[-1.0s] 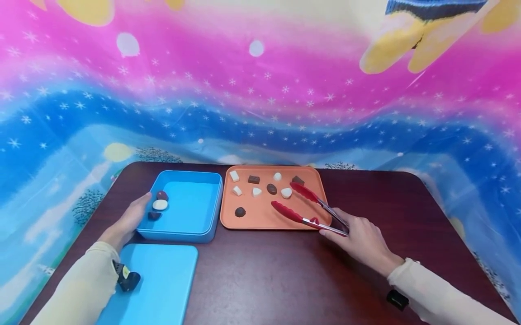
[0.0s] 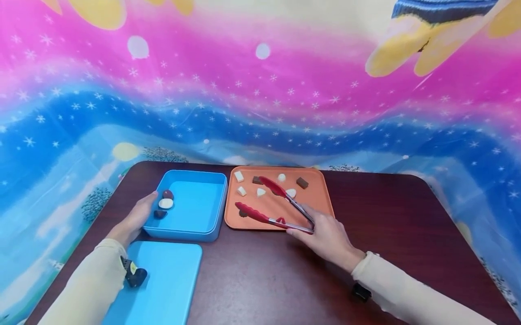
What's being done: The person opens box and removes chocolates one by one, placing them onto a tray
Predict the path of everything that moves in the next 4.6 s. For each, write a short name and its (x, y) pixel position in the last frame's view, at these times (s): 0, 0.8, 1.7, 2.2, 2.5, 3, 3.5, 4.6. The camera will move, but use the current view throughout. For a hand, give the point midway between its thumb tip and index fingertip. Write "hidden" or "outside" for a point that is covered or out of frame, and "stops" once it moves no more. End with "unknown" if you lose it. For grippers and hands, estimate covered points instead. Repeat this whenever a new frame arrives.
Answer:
red-tipped metal tongs: (281, 210) (241, 213) (207, 214) (192, 215) (189, 216) (191, 214) (200, 213) (222, 212)
dark round chocolate: (160, 213) (160, 213) (160, 213) (160, 213) (160, 213) (161, 211) (163, 205) (186, 199)
right hand: (296, 218) (257, 221) (218, 218) (203, 218) (200, 218) (204, 217) (214, 219) (237, 219)

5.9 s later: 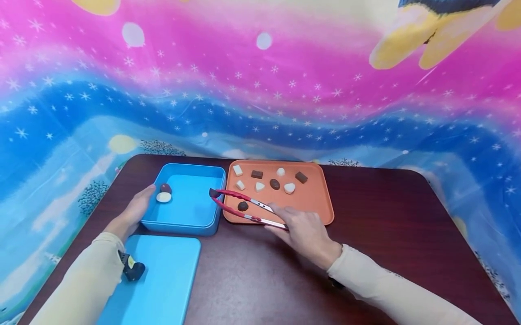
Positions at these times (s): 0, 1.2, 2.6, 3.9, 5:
red-tipped metal tongs: (252, 209) (294, 217) (251, 207) (197, 201) (192, 204)
dark round chocolate: (214, 193) (259, 197) (261, 201) stops
right hand: (269, 218) (304, 223) (263, 214) (209, 206) (204, 210)

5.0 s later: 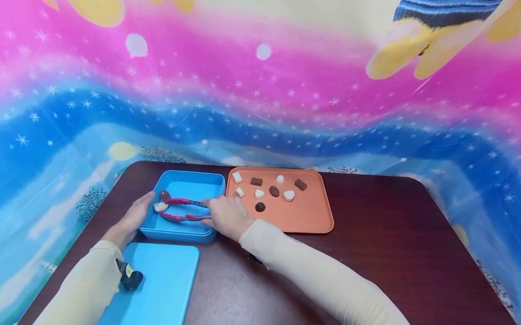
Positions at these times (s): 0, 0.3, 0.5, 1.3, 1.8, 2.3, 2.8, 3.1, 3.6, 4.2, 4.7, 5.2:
red-tipped metal tongs: (191, 210) (192, 210) (191, 210) (199, 209) (208, 210) (224, 215) (246, 222) (260, 224) (280, 228) (304, 231) (313, 232) (310, 235)
white oval chocolate: (160, 207) (161, 204) (160, 203) (164, 196) (171, 193) (183, 196) (205, 200) (220, 200) (241, 201) (266, 204) (277, 207) (274, 212)
right hand: (203, 216) (205, 216) (204, 216) (211, 215) (219, 219) (236, 224) (259, 229) (275, 233) (294, 239) (317, 240) (326, 243) (323, 245)

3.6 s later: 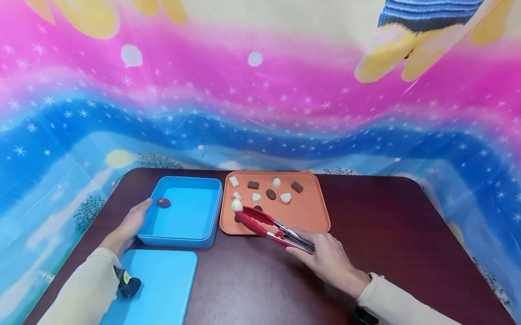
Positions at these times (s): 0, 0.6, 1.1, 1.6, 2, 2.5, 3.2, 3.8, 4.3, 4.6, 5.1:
red-tipped metal tongs: (277, 230) (300, 233) (309, 234) (306, 236) (305, 233) (309, 227) (298, 219) (273, 216) (249, 217) (236, 219) (215, 219)
white oval chocolate: (237, 205) (262, 207) (273, 210) (270, 215) stops
right hand: (290, 241) (313, 241) (322, 244) (319, 246) (319, 241) (325, 233) (311, 225) (285, 224) (261, 224) (249, 226) (229, 225)

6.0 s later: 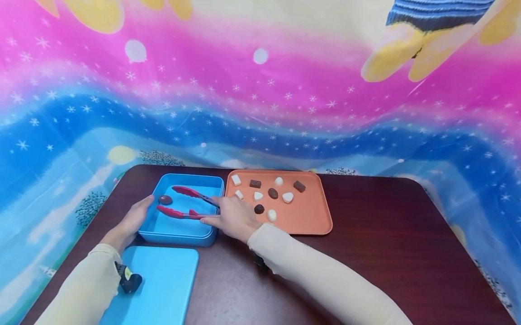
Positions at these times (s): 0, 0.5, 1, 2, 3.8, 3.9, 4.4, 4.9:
red-tipped metal tongs: (195, 206) (190, 206) (191, 204) (205, 211) (254, 221) (260, 223) (279, 224) (295, 229)
brown oval chocolate: (165, 200) (165, 200) (169, 197) (172, 196) (217, 199) (223, 200) (241, 200) (257, 205)
right hand: (205, 210) (200, 211) (202, 209) (216, 218) (268, 230) (274, 232) (293, 236) (308, 241)

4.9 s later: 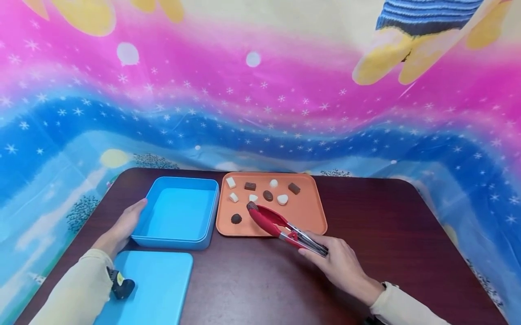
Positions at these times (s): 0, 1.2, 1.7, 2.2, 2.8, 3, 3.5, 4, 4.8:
red-tipped metal tongs: (290, 231) (321, 232) (329, 231) (328, 230) (324, 230) (326, 227) (329, 223) (327, 225) (341, 223)
brown oval chocolate: (252, 207) (285, 204) (293, 202) (295, 205) stops
right hand: (303, 242) (335, 242) (343, 239) (343, 239) (338, 236) (339, 233) (342, 231) (342, 233) (353, 229)

